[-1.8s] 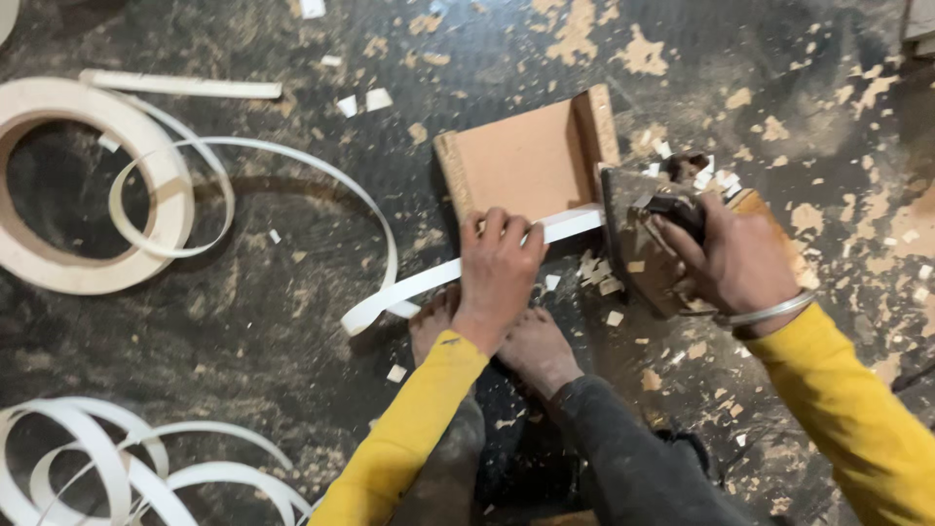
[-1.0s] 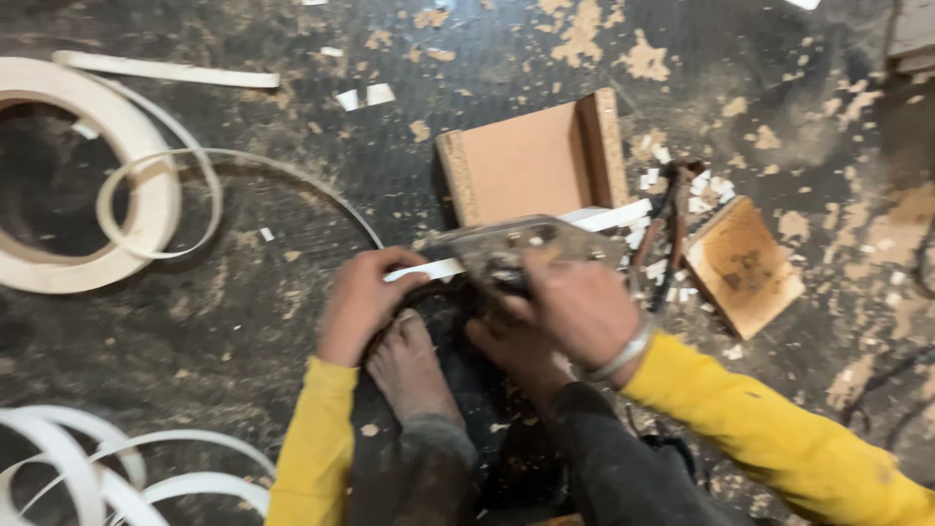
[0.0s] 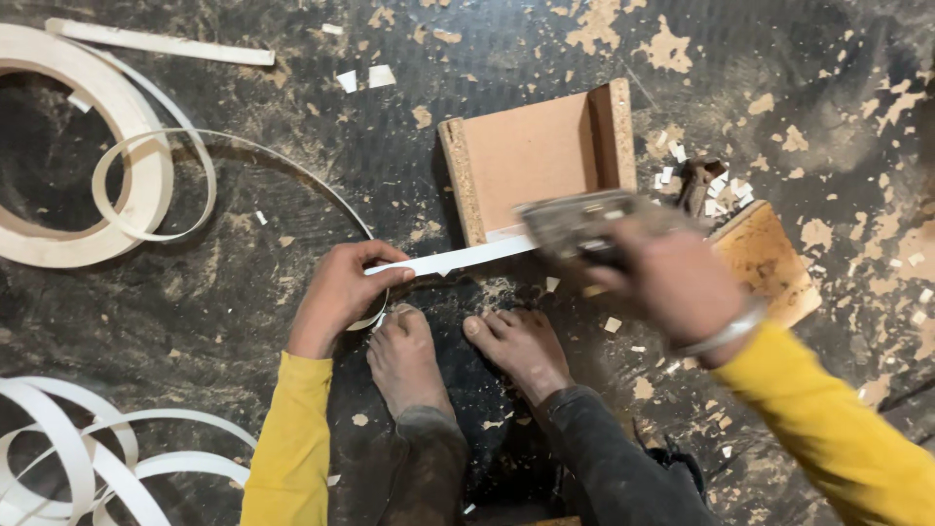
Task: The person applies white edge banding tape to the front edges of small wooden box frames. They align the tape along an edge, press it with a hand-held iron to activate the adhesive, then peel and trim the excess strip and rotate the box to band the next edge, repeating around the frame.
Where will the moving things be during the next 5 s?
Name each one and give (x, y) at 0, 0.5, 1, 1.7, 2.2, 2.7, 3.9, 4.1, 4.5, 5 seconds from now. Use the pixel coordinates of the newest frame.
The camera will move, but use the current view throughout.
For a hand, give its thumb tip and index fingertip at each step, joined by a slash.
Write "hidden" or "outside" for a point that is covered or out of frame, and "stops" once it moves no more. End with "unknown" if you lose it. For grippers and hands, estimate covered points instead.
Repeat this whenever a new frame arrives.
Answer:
small wooden box frame: (539, 165) (539, 165) (539, 165) (497, 170) (496, 172) (494, 172) (520, 173) stops
old clothes iron with black handle: (599, 241) (565, 241) (805, 316) (803, 326) stops
white edge banding tape strip: (412, 267) (401, 271) (381, 283) (377, 270) (376, 270) (379, 267) (393, 253) (361, 266) (347, 265) (439, 253)
left hand: (407, 275)/(403, 264) (396, 282)/(402, 268) (485, 267)/(480, 216) (480, 261)/(475, 239) (491, 255)/(485, 232) (492, 251)/(488, 231) (490, 252)/(499, 228) (471, 243)/(450, 204) (448, 246)/(435, 239) (437, 259)/(439, 241)
right hand: (587, 268)/(595, 223) (550, 272)/(561, 223) (821, 283)/(833, 289) (478, 180)/(496, 135) (569, 147)/(608, 104) (551, 140)/(602, 82) (493, 211)/(510, 156) (572, 181)/(596, 128) (466, 199)/(490, 136) (465, 276)/(459, 240)

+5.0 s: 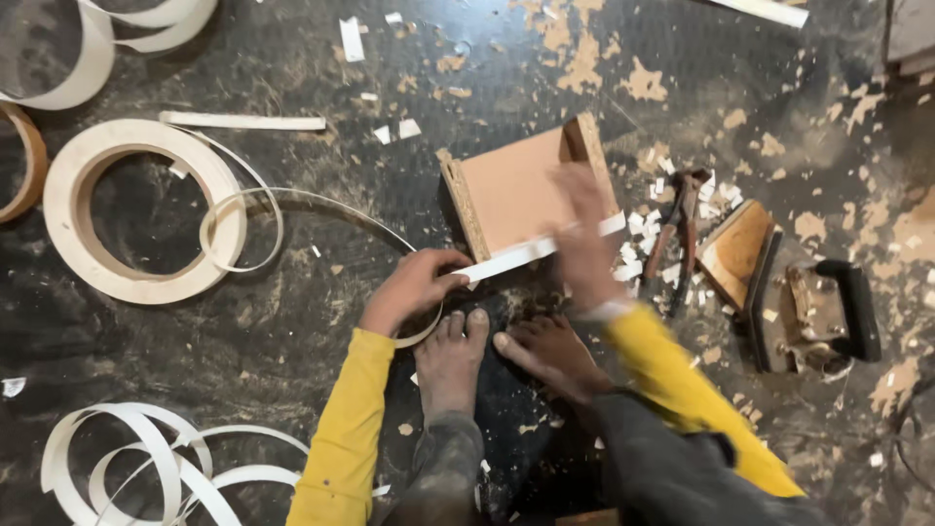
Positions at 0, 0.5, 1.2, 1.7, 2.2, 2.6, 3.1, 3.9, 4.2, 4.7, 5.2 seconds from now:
old clothes iron with black handle: (811, 307) (811, 307) (717, 292) (602, 267) (655, 252) (662, 241) (566, 264) (517, 284) (652, 258) (807, 293) (794, 294)
white edge banding tape strip: (465, 275) (441, 285) (443, 287) (451, 287) (437, 290) (439, 289) (425, 294) (414, 300) (420, 296) (389, 311) (397, 312)
left hand: (464, 279)/(464, 265) (447, 291)/(437, 288) (450, 288)/(440, 283) (459, 286)/(450, 280) (440, 293)/(437, 286) (442, 292)/(439, 284) (430, 300)/(427, 290) (422, 305)/(421, 297) (423, 302)/(419, 295) (476, 286)/(466, 254) (483, 268)/(458, 260)
right hand: (490, 290)/(482, 258) (529, 365)/(500, 347) (519, 346)/(501, 327) (573, 285)/(591, 257) (628, 254)/(636, 233) (633, 242)/(636, 210) (542, 278)/(552, 249) (495, 318)/(519, 289) (619, 246)/(621, 220) (537, 380)/(524, 364) (491, 224)/(518, 170)

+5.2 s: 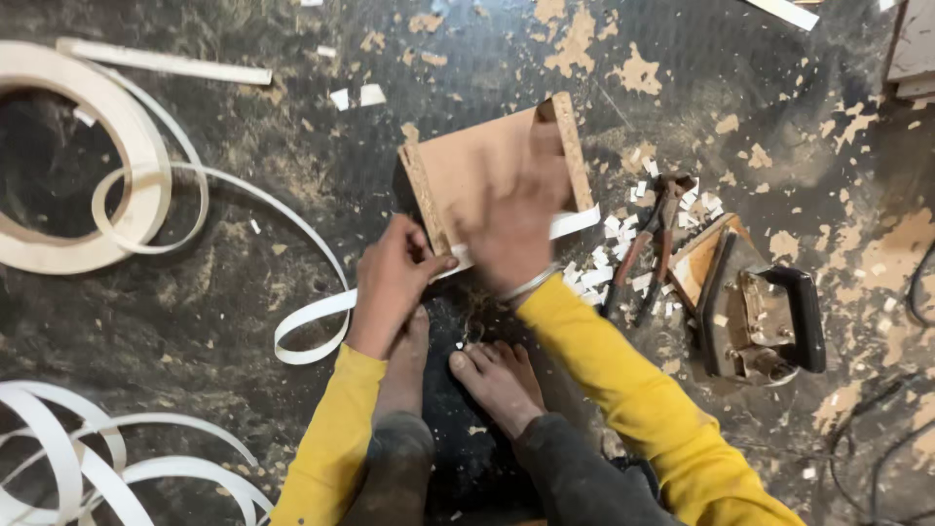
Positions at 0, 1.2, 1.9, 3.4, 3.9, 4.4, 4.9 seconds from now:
small wooden box frame: (497, 178) (491, 171) (493, 197) (480, 191) (483, 193) (484, 191) (496, 191)
white edge banding tape strip: (348, 300) (347, 310) (330, 218) (307, 213) (269, 219) (316, 246) (244, 255)
left hand: (446, 258)/(420, 248) (457, 259)/(427, 250) (467, 165)/(423, 120) (362, 108)/(399, 122) (383, 221)/(378, 209) (417, 220)/(408, 218) (374, 204)/(362, 192)
right hand: (459, 211)/(493, 155) (574, 134)/(603, 92) (481, 360)/(470, 338) (508, 200)/(568, 163) (413, 276)/(399, 237) (412, 285)/(407, 247) (460, 270)/(422, 233)

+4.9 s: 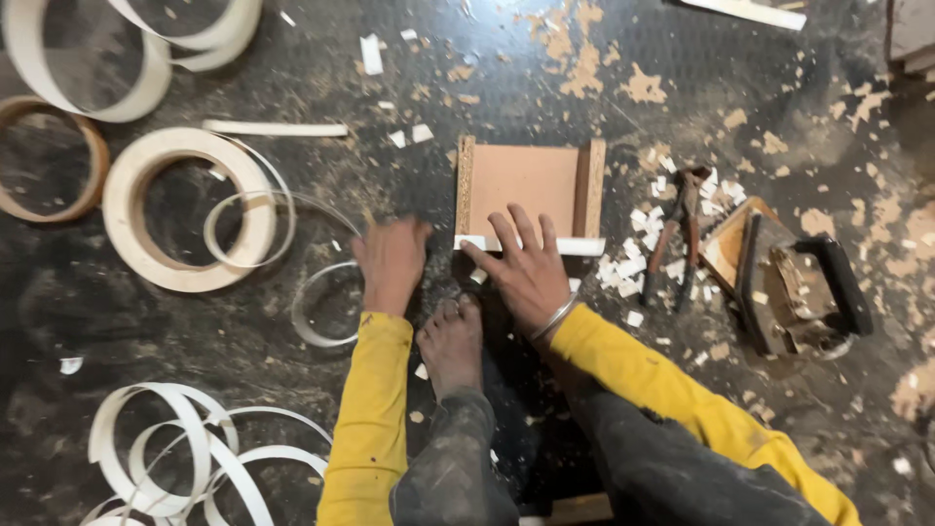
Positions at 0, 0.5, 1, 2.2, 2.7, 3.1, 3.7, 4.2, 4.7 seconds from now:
small wooden box frame: (529, 196) (529, 188) (525, 196) (526, 193) (522, 164) (524, 194) (528, 194) (530, 191) (535, 190)
old clothes iron with black handle: (802, 292) (802, 292) (802, 292) (802, 292) (802, 292) (756, 294) (640, 243) (608, 182) (642, 281)
white edge banding tape strip: (329, 269) (299, 295) stops
left hand: (427, 225)/(417, 217) (501, 197)/(477, 160) (500, 191)/(449, 174) (480, 202)/(448, 187) (494, 258)/(483, 211) (547, 278)/(544, 251) (551, 275)/(543, 249) stops
right hand: (505, 272)/(469, 241) (504, 250)/(510, 200) (584, 196)/(625, 166) (625, 241)/(625, 235) (541, 344)/(521, 321) (759, 276)/(768, 261) (642, 226)/(660, 215) (608, 155)/(632, 144) (642, 263)/(653, 247)

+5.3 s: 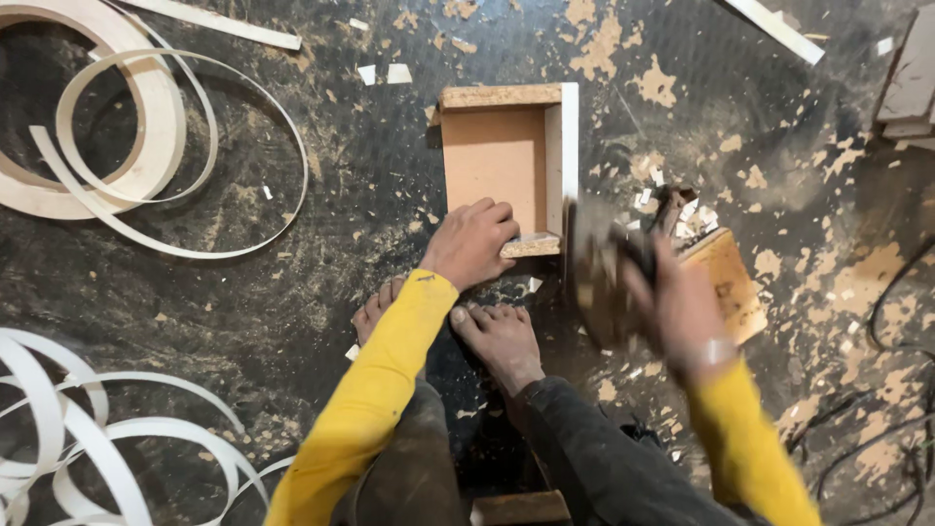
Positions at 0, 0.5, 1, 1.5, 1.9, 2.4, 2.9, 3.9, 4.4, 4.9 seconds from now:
small wooden box frame: (508, 168) (505, 186) (493, 199) (493, 197) (510, 194) (505, 199) (514, 138) (520, 165) stops
old clothes iron with black handle: (614, 273) (732, 328) (748, 298) stops
white edge banding tape strip: (207, 254) (207, 254) (207, 254) (207, 254) (207, 254) (207, 254) (207, 254) (322, 190) (369, 199) (405, 233)
left hand: (513, 263)/(510, 237) (522, 275)/(511, 231) (565, 139)/(583, 116) (565, 118)/(583, 106) (560, 121)/(587, 96) (570, 120)/(587, 104) (451, 106)/(408, 21) (331, 188)/(330, 179) (346, 177)/(343, 174) (499, 255)/(512, 223)
right hand: (601, 257)/(609, 236) (480, 339)/(462, 313) (506, 186)/(575, 128) (524, 226)/(582, 188) (478, 259)/(485, 216) (551, 199)/(603, 163) (561, 214)/(560, 171) (491, 261)/(485, 217) (525, 277)/(530, 236) (528, 261)/(515, 231)

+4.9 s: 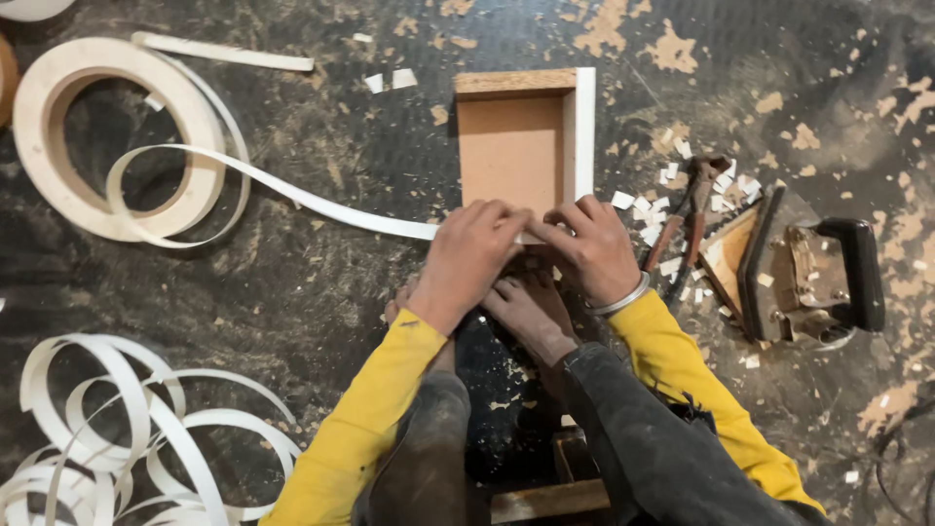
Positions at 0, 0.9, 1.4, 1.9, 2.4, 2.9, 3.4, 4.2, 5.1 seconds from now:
white edge banding tape strip: (416, 229) (378, 232) (380, 250) (388, 251) (386, 249) (380, 247) (435, 242) (446, 243) (444, 244)
left hand: (518, 245)/(527, 212) (470, 261)/(465, 227) (478, 259)/(470, 231) (480, 258)/(471, 233) (478, 257)/(469, 234) (481, 257)/(463, 212) (553, 253)/(556, 219) (551, 249)/(552, 227) (531, 251)/(530, 230)
right hand: (550, 249)/(532, 220) (570, 245)/(571, 228) (570, 247)/(569, 223) (572, 245)/(571, 223) (577, 247)/(572, 224) (575, 248)/(572, 225) (576, 254)/(571, 223) (581, 243)/(591, 217) (580, 252)/(583, 224)

